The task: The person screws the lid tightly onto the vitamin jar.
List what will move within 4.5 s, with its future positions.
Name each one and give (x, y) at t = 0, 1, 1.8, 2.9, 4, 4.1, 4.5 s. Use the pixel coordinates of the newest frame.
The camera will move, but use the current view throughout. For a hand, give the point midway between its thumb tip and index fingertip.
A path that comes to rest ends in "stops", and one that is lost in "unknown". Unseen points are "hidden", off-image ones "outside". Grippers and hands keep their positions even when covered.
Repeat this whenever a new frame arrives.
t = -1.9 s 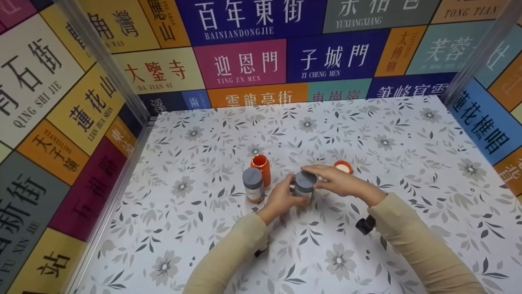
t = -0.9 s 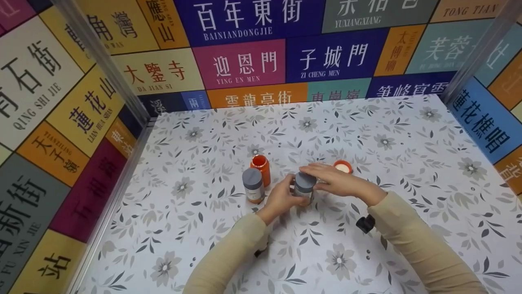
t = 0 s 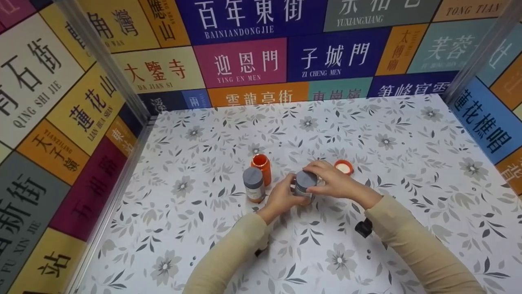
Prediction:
clear vitamin jar with gray lid: (304, 185) (303, 186) (242, 153) (231, 174) stops
left hand: (310, 185) (308, 186) (248, 151) (235, 169) (263, 150) (267, 153) (270, 161)
right hand: (310, 176) (313, 170) (333, 176) (337, 174) (345, 171) stops

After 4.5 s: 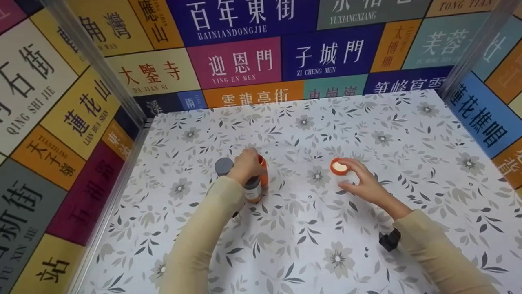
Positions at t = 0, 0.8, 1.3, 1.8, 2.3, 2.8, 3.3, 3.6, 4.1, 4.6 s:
orange vitamin bottle: (262, 170) (279, 171) (293, 182) (292, 182) (294, 184) (296, 182) (304, 181) stops
orange screw cap: (339, 167) (339, 167) (339, 167) (339, 166) (338, 166) (337, 166) (331, 170) (330, 173) (325, 172) (314, 169)
left hand: (266, 161) (284, 162) (299, 175) (297, 175) (300, 177) (301, 177) (310, 176) stops
right hand: (343, 169) (343, 171) (344, 171) (349, 164) (344, 163) (341, 163) (335, 167) (333, 171) (328, 170) (318, 167)

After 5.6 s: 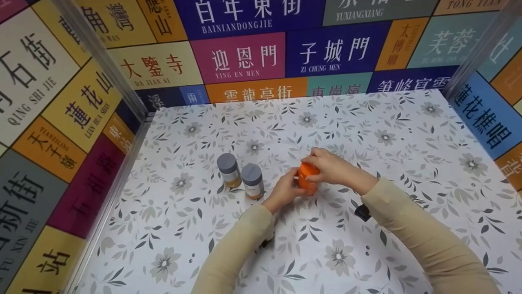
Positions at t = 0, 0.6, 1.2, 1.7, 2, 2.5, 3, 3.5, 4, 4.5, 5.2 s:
right hand: (309, 167) (314, 164) (318, 165) (315, 165) (320, 165) (315, 165) (318, 167) (319, 167) (313, 166) (316, 162) (314, 167)

